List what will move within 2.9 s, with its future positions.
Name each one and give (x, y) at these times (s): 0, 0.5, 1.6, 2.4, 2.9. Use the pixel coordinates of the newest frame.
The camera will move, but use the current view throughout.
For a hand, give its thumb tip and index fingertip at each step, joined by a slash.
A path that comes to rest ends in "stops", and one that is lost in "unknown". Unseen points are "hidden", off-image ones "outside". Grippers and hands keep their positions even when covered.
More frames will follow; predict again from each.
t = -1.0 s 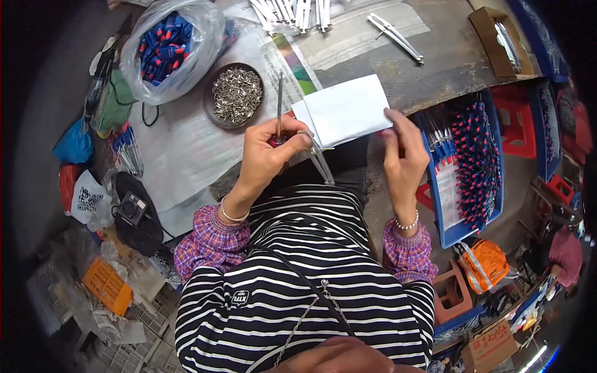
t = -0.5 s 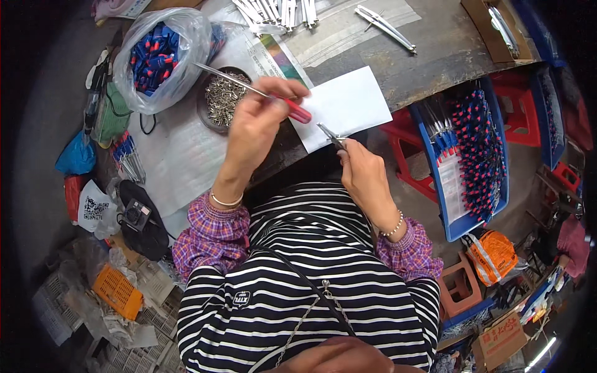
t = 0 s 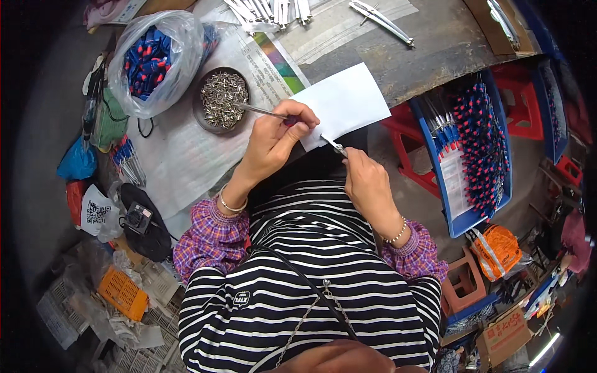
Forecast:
red-handled screwdriver: (271, 114) (272, 125) (262, 139) (153, 63) (164, 60)
silver metal drawing compass: (344, 154) (344, 155) (319, 169) (334, 165) (322, 165)
left hand: (305, 125)/(308, 120) (313, 133)/(315, 130) (284, 145)/(291, 136) (158, 80)/(149, 67) (155, 74)/(158, 56)
right hand: (350, 164)/(349, 157) (349, 164)/(347, 156) (317, 178)/(312, 178) (330, 168)/(323, 164) (318, 173)/(311, 168)

